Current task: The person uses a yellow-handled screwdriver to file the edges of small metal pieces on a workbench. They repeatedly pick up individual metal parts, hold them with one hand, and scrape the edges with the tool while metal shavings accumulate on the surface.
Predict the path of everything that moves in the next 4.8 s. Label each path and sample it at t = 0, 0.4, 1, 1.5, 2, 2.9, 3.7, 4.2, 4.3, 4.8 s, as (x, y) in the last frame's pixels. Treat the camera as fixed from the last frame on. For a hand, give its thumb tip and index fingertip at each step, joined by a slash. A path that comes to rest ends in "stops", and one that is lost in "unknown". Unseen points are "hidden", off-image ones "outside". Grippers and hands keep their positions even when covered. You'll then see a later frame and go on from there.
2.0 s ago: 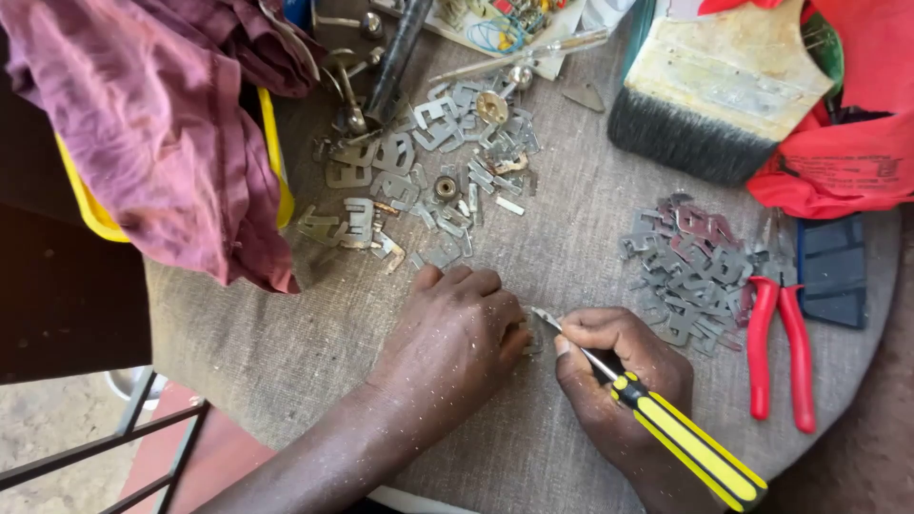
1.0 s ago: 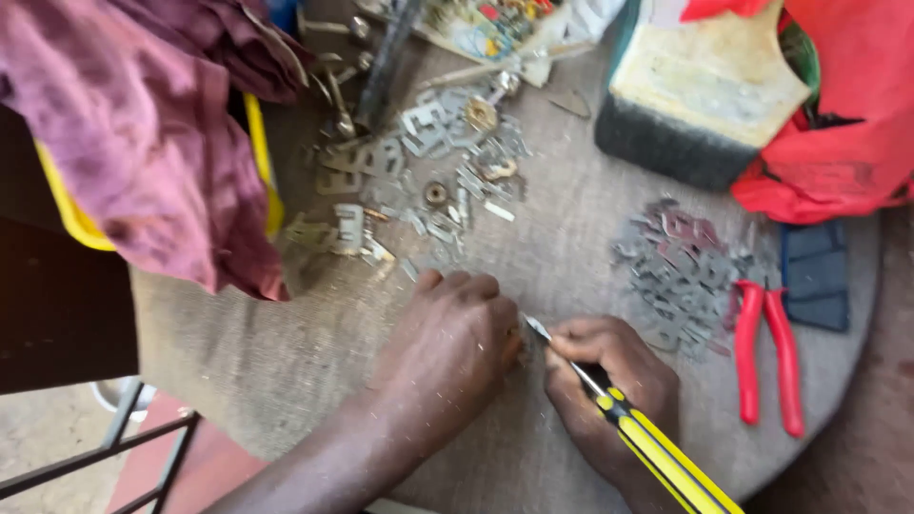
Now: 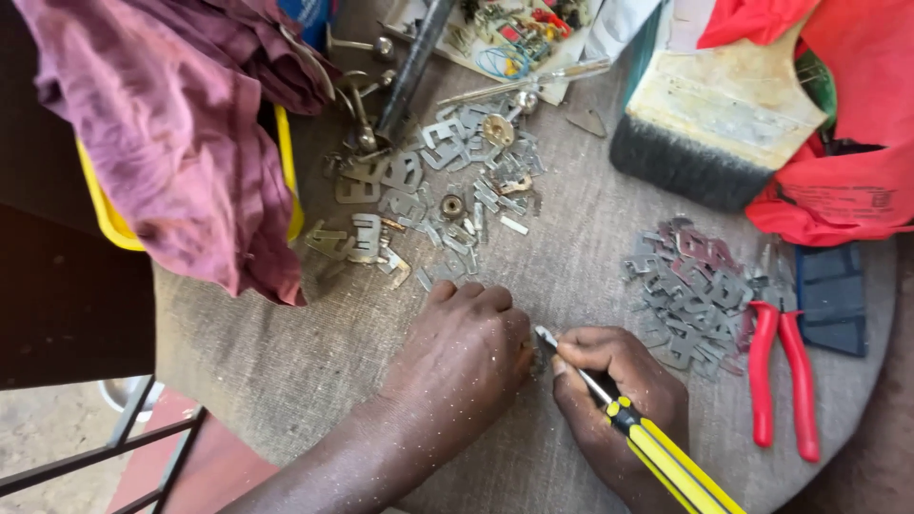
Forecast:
yellow and black screwdriver: (641, 433) (638, 435) (642, 475) (636, 463) (631, 472) (726, 480) (689, 486) (685, 475) (670, 479) (660, 468)
grey E-shaped metal plate: (536, 360) (528, 360) (527, 357) (528, 352) (522, 352) (520, 333) (524, 357) (527, 376) stops
left hand: (528, 342)/(510, 354) (519, 342)/(498, 356) (521, 342)/(504, 347) (522, 341)/(501, 348) (516, 339)/(496, 346) (510, 343)/(523, 337) (506, 374)/(486, 389) (530, 381)/(503, 391) (522, 376)/(499, 390) (518, 377)/(504, 389)
right hand: (561, 365)/(563, 358) (558, 366)/(558, 360) (562, 401)/(570, 396) (563, 391)/(567, 386) (558, 402)/(561, 395) (626, 392)/(635, 385) (586, 407)/(593, 402) (579, 397)/(584, 393) (568, 403)/(575, 400) (563, 395)/(567, 392)

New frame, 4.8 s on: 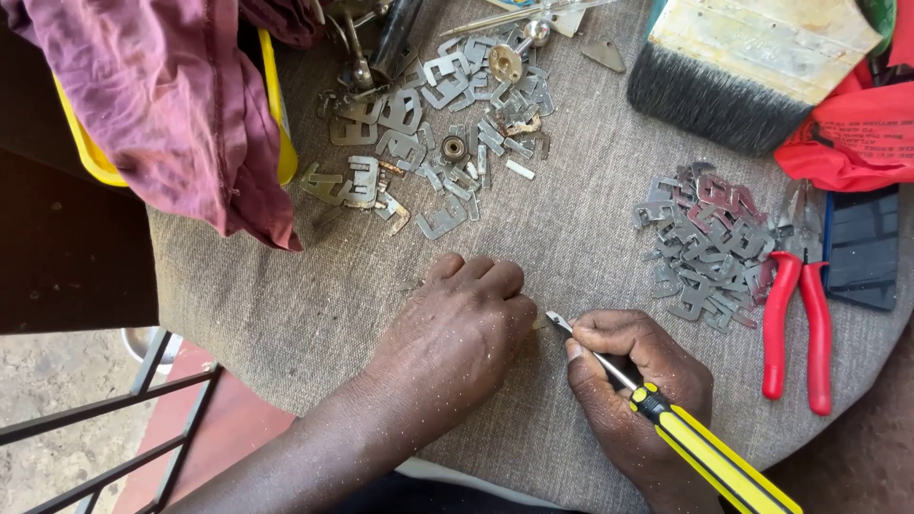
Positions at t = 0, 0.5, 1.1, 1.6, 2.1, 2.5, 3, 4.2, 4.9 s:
yellow and black screwdriver: (670, 418) (663, 413) (657, 426) (638, 425) (660, 403) (711, 416) (674, 415) (778, 136) (690, 292)
grey E-shaped metal plate: (538, 323) (541, 320) (541, 322) hidden hidden hidden hidden (522, 298) (522, 298)
left hand: (525, 327)/(511, 340) (521, 323)/(510, 338) (530, 322)/(506, 341) (519, 321)/(498, 335) (529, 325)/(509, 336) (531, 319)/(516, 318) (509, 332)/(513, 331) (302, 152)/(397, 101) (394, 273)/(426, 244)
right hand: (572, 345)/(576, 342) (576, 345)/(575, 338) (576, 355)/(578, 351) (566, 353)/(567, 344) (572, 327)/(568, 318) (634, 314)/(639, 304) (604, 342)/(606, 329) (890, 7)/outside (624, 233)/(565, 198)

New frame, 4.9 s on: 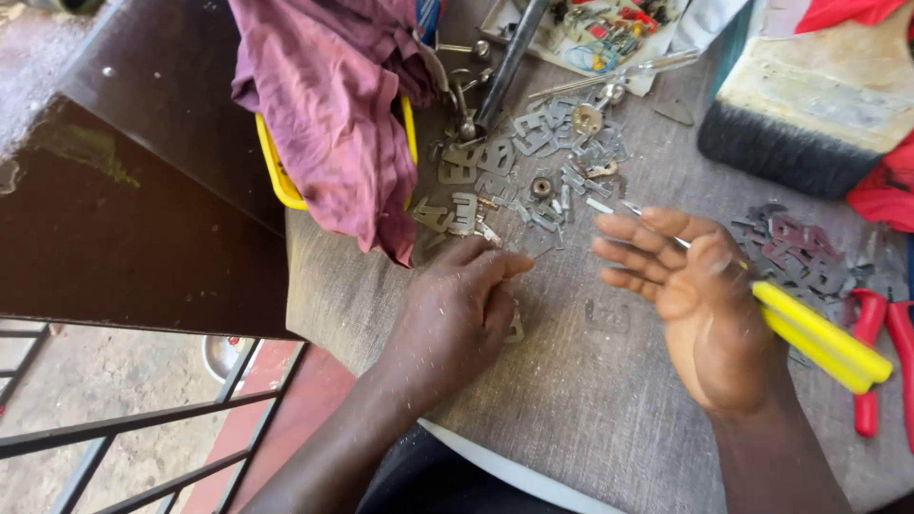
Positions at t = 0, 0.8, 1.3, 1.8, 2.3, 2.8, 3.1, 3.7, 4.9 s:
yellow and black screwdriver: (771, 303) (785, 354) (804, 340) (680, 425) (658, 421) (622, 416) (619, 419) (619, 420) (631, 417)
tarnished E-shaped metal plate: (513, 326) (511, 326) (560, 312) (540, 310) (556, 323) stops
left hand: (501, 285)/(527, 263) (510, 324)/(529, 308) (570, 323)/(570, 320) (536, 324)/(529, 310) (538, 329)/(529, 327) (533, 321)/(525, 333) (530, 325)/(513, 341) stops
right hand: (710, 252)/(652, 226) (682, 301)/(732, 201) (741, 271)/(679, 214) (590, 367)/(597, 350) (577, 360)/(585, 369) (562, 351)/(573, 359) (562, 358)/(573, 364) (563, 351)/(572, 357) (567, 357)/(578, 363)

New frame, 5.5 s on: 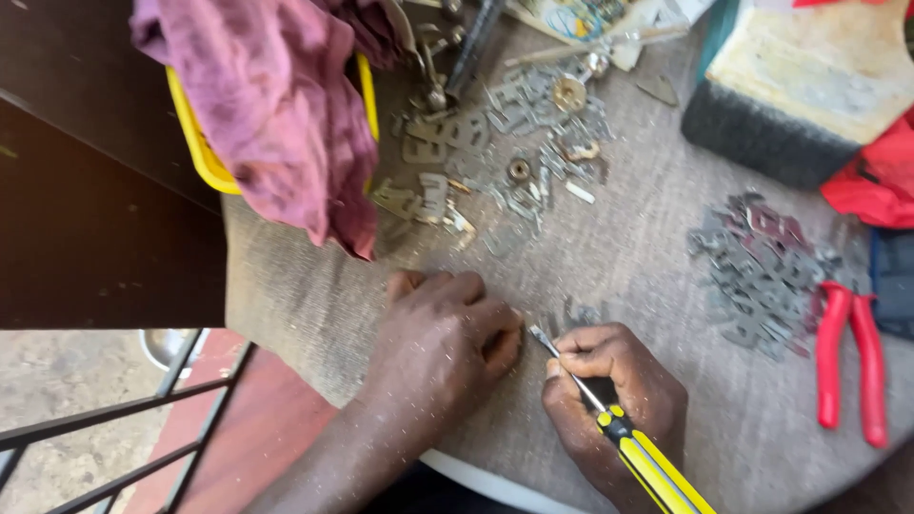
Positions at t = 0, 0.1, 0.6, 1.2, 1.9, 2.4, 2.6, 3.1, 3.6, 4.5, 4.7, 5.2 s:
yellow and black screwdriver: (626, 435) (625, 434) (656, 448) (675, 454) (799, 403) (744, 403) (713, 425) (698, 416) (698, 402) (684, 385) (679, 384) (676, 395)
tarnished E-shaped metal plate: (538, 326) (539, 325) (544, 327) (546, 339) (568, 323) (553, 319) (555, 325) (559, 310) (559, 303) (561, 309) (558, 309) (550, 305)
left hand: (506, 330)/(489, 344) (512, 332)/(494, 346) (512, 328)/(495, 344) (535, 347)/(528, 335) (549, 323)/(542, 332) (537, 312)/(554, 288) (563, 337)/(526, 329) (568, 338)/(547, 308) (566, 329)/(532, 325) (564, 330)/(532, 331) (563, 326)/(531, 333) (557, 324)/(526, 326)
right hand: (552, 363)/(567, 372) (551, 361)/(564, 366) (560, 374)/(573, 382) (593, 379)/(596, 372) (709, 319)/(720, 312) (627, 356)/(626, 343) (611, 365)/(608, 347) (606, 355)/(606, 351) (604, 340)/(604, 337) (595, 327)/(593, 322) (590, 326)/(588, 321) (588, 340)/(582, 329)

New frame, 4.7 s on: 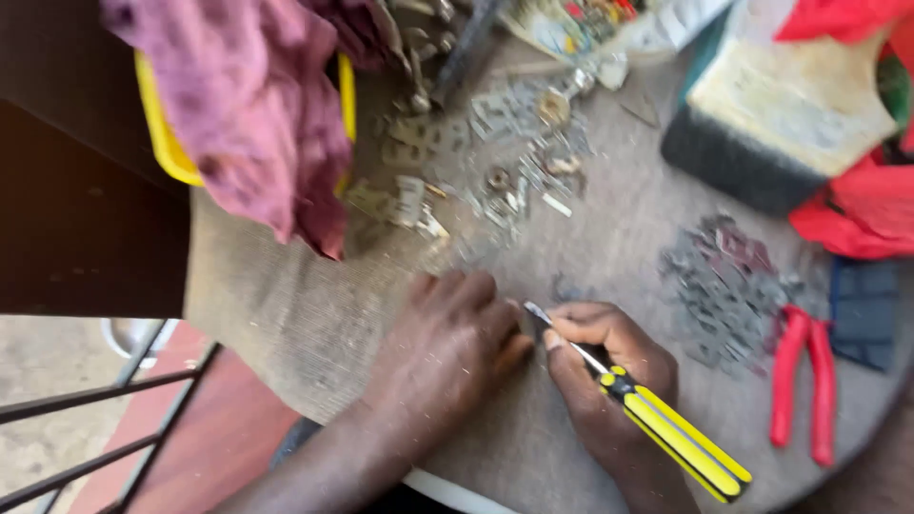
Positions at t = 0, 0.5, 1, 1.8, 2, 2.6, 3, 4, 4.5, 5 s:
yellow and black screwdriver: (636, 400) (631, 411) (641, 428) (644, 411) (642, 399) (638, 421) (708, 435) (686, 447) (648, 470) (632, 469)
tarnished E-shaped metal plate: (524, 317) (515, 313) (525, 318) (526, 320) (524, 314) (524, 317) (532, 338) (527, 354) stops
left hand: (528, 334)/(495, 339) (521, 332)/(490, 332) (533, 343)/(495, 339) (531, 342)/(499, 338) (529, 337)/(493, 340) (534, 342)/(500, 336) (510, 333)/(531, 319) (536, 382)/(536, 359) (526, 359)/(509, 365) (529, 358)/(499, 369)
right hand: (554, 337)/(553, 331) (551, 350)/(545, 339) (569, 364)/(561, 356) (562, 348)/(561, 334) (561, 338)/(559, 325) (558, 360)/(556, 347) (603, 373)/(612, 368) (587, 381)/(589, 378) (567, 390)/(571, 389) (562, 390)/(559, 388)

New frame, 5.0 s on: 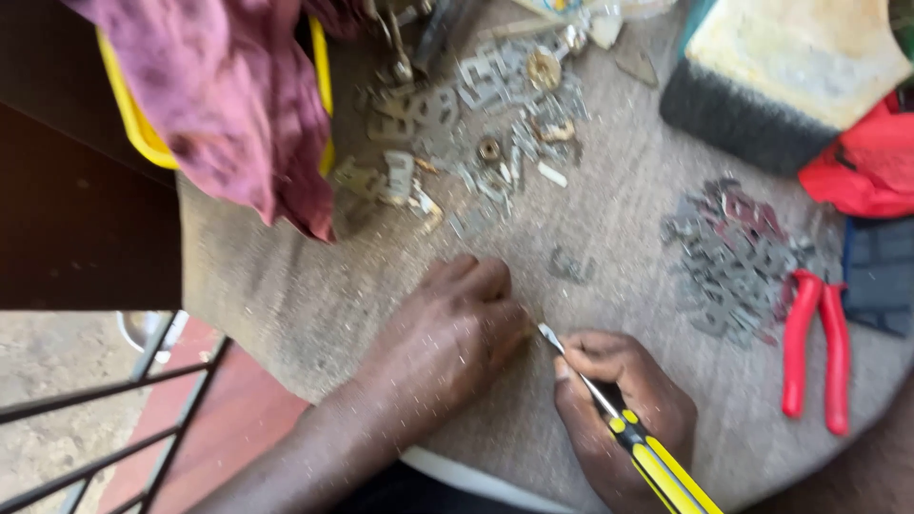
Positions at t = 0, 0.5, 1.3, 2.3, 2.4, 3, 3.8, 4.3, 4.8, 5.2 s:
yellow and black screwdriver: (637, 440) (639, 445) (641, 417) (649, 440) (647, 449) (704, 445) (664, 418) (666, 409) (756, 412) (775, 435)
tarnished E-shaped metal plate: (527, 324) (538, 336) (530, 320) (534, 327) (532, 325) (531, 332) (526, 324) (535, 331) (530, 325) (557, 312)
left hand: (529, 332)/(499, 345) (534, 339)/(506, 352) (519, 325)/(500, 333) (533, 336)/(515, 340) (526, 337)/(502, 342) (510, 331)/(511, 323) (510, 323)/(505, 327) (533, 341)/(512, 335) (509, 312)/(541, 268) (550, 326)/(528, 323)
right hand: (564, 363)/(560, 361) (570, 371)/(570, 367) (558, 340)/(563, 334) (569, 358)/(569, 356) (572, 372)/(570, 369) (605, 365)/(609, 358) (568, 349)/(569, 347) (572, 342)/(573, 337) (645, 333)/(656, 324) (683, 329)/(696, 325)

